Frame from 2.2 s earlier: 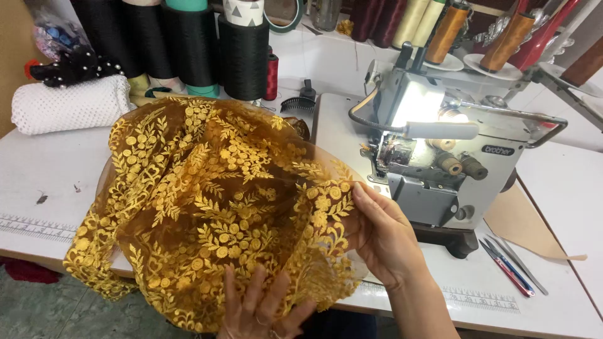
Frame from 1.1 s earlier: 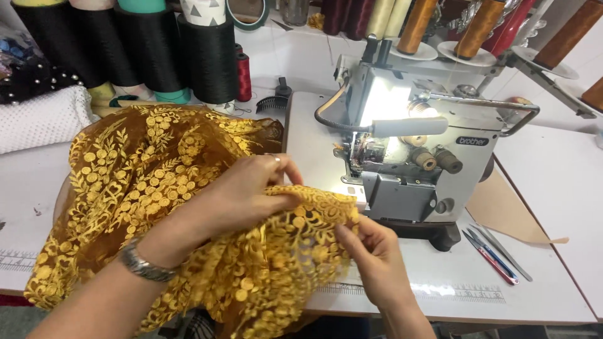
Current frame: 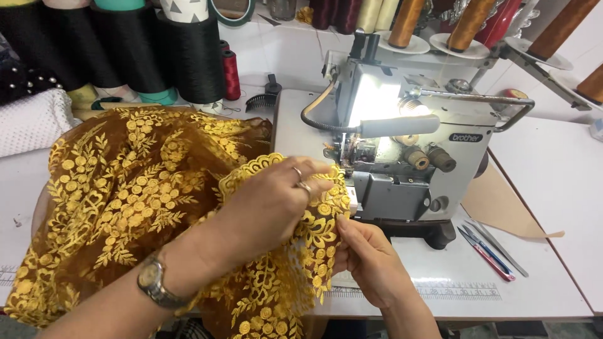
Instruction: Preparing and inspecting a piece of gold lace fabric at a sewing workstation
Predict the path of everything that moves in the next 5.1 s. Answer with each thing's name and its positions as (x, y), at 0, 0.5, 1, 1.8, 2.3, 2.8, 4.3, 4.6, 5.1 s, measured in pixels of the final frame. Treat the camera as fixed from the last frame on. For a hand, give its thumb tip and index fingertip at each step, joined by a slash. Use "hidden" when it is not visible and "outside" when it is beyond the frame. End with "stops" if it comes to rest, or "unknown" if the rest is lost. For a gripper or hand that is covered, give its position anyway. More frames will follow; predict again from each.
gold embroidered lace fabric: (179, 215) (181, 210) (188, 204) (192, 204) (190, 212) stops
left hand: (296, 195)/(333, 178) (318, 201)/(344, 183) (324, 199)/(345, 178) (324, 191)/(338, 174) (328, 208)/(349, 190) stops
right hand: (340, 222)/(333, 248) (328, 247)/(323, 252) (318, 257)/(338, 271) (324, 240)/(338, 255) (331, 237)/(328, 251) (331, 236)/(317, 245) (328, 237)/(311, 255) (330, 236)/(311, 251) (352, 229)/(346, 240)

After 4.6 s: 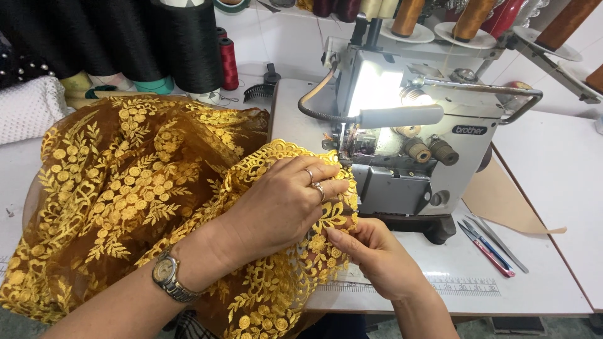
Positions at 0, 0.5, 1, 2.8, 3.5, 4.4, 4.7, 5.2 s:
gold embroidered lace fabric: (179, 211) (180, 210) (178, 210) (152, 226) (138, 239) (126, 240) (135, 237) (135, 236)
left hand: (321, 200)/(347, 186) (322, 201)/(348, 187) (325, 202)/(348, 183) outside (5, 249)/(15, 235) outside (59, 199)/(67, 162) (118, 212)/(138, 200)
right hand: (327, 232)/(308, 247) (350, 225)/(344, 236) (355, 214)/(332, 216) unknown

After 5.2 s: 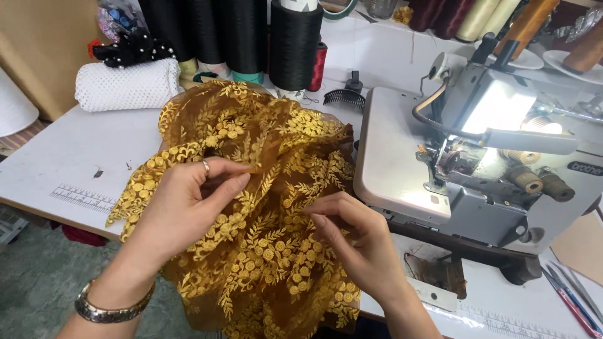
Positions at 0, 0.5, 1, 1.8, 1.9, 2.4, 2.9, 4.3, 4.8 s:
gold embroidered lace fabric: (256, 205) (251, 208) (253, 210) (248, 213) (247, 214) (272, 220) (272, 202) (282, 199) (324, 217)
left hand: (244, 182)/(256, 175) (184, 208)/(150, 167) (180, 230)/(157, 261) (239, 337)/outside (246, 327)/(234, 335) (367, 250)/(384, 224) (317, 311)/(324, 273) (392, 156)/(400, 165) (317, 116)/(266, 144)
right hand: (315, 218)/(304, 217) (333, 230)/(322, 228) (364, 239)/(351, 240) (373, 268)/(363, 272) (367, 276)/(356, 278) (418, 259)/(407, 264) (432, 242)/(417, 233) (357, 265)/(355, 268) (492, 271)/(494, 279)

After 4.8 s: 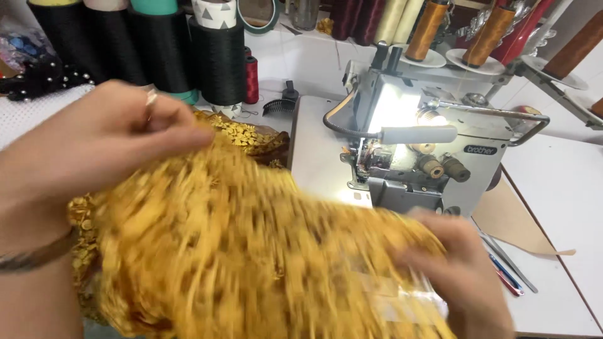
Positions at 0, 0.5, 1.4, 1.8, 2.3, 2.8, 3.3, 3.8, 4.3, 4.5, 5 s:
gold embroidered lace fabric: (231, 231) (209, 210) (218, 204) (220, 202) (221, 201) (221, 202) (221, 208) (218, 210) (220, 209) stops
left hand: (209, 133)/(160, 166) (306, 198)/(320, 185) (336, 214)/(354, 189) (340, 213)/(356, 182) (342, 204)/(358, 177) (344, 198)/(355, 176) (343, 213)/(364, 193) (343, 219)/(364, 193) (344, 205)/(365, 189) (344, 208)/(365, 190) (350, 218)/(366, 198)
right hand: (394, 254)/(400, 260) (362, 199)/(372, 181) (344, 248)/(344, 248) (350, 249)/(356, 260) (354, 237)/(366, 253) (356, 233)/(368, 252) (356, 235)/(352, 247) (351, 234)/(372, 253) (349, 236)/(350, 252) (349, 236)/(362, 254) (350, 235)/(366, 253)

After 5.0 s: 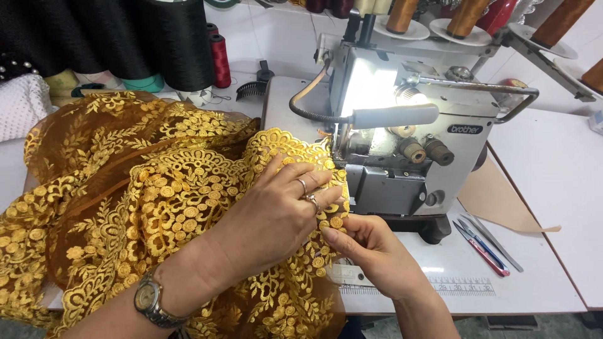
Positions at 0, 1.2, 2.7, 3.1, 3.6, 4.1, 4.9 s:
gold embroidered lace fabric: (174, 215) (184, 222) (177, 223) (182, 220) (177, 217) (181, 214) (183, 211)
left hand: (321, 217)/(339, 193) (197, 144)/(213, 110) (139, 178)/(122, 150) (129, 191)/(125, 179) (142, 187)/(134, 179) (77, 157)/(72, 150) (57, 148)/(47, 147)
right hand: (324, 234)/(342, 252) (327, 239)/(316, 245) (339, 235)/(335, 256) (340, 226)/(343, 248) (340, 231)/(338, 262) (340, 229)/(335, 258) (341, 231)/(335, 267)

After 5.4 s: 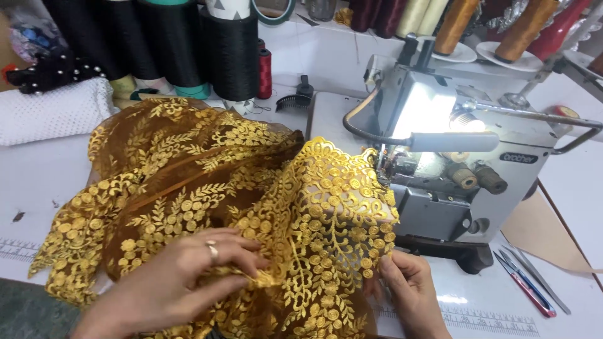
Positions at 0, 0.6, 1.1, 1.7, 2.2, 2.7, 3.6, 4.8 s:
gold embroidered lace fabric: (226, 217) (232, 224) (228, 222) (230, 221) (229, 219) (211, 229) (195, 241) (206, 235)
left hand: (241, 283)/(252, 281) (160, 179)/(161, 168) (178, 186)/(173, 155) (171, 160)/(173, 158) (141, 161)/(135, 148) (124, 274)/(129, 278) (161, 256)/(157, 230) (152, 261)/(166, 245)
right hand: (381, 256)/(373, 290) (383, 256)/(373, 287) (383, 258)/(383, 287) (385, 258)/(378, 283) (388, 252)/(379, 286) (324, 292)/(315, 278) (212, 289)/(205, 260) (323, 229)/(309, 212)

